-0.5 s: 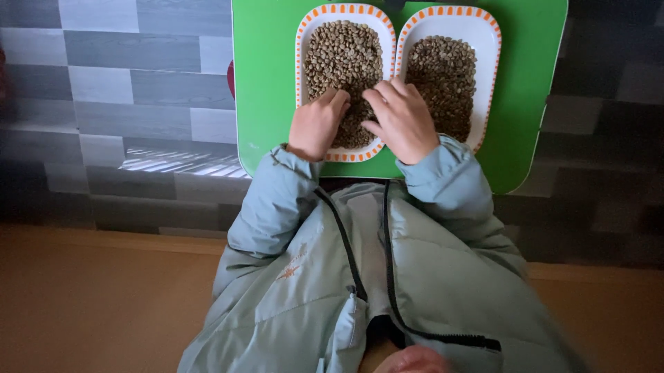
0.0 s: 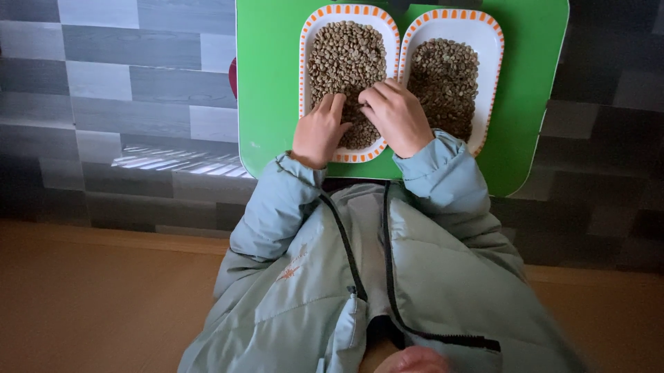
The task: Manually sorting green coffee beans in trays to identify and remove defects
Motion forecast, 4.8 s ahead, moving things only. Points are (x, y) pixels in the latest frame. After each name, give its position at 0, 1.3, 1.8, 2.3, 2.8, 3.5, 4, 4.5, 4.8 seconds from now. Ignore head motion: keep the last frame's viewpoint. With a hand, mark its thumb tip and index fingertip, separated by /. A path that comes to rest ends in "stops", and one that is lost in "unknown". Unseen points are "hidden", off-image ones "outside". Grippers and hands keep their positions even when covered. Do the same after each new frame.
left hand: (348, 125)/(342, 101) (348, 116)/(344, 104) (344, 121)/(341, 100) (346, 109)/(342, 89) (343, 103)/(343, 85) (341, 103)/(342, 95) (382, 114)/(390, 108) (365, 79)/(370, 56) (360, 57)/(355, 28)
right hand: (365, 106)/(364, 101) (365, 113)/(369, 92) (363, 104)/(360, 100) (367, 109)/(365, 90) (370, 100)/(366, 84) (360, 96)/(359, 89) (415, 99)/(411, 93) (445, 106)/(451, 91) (437, 106)/(443, 92)

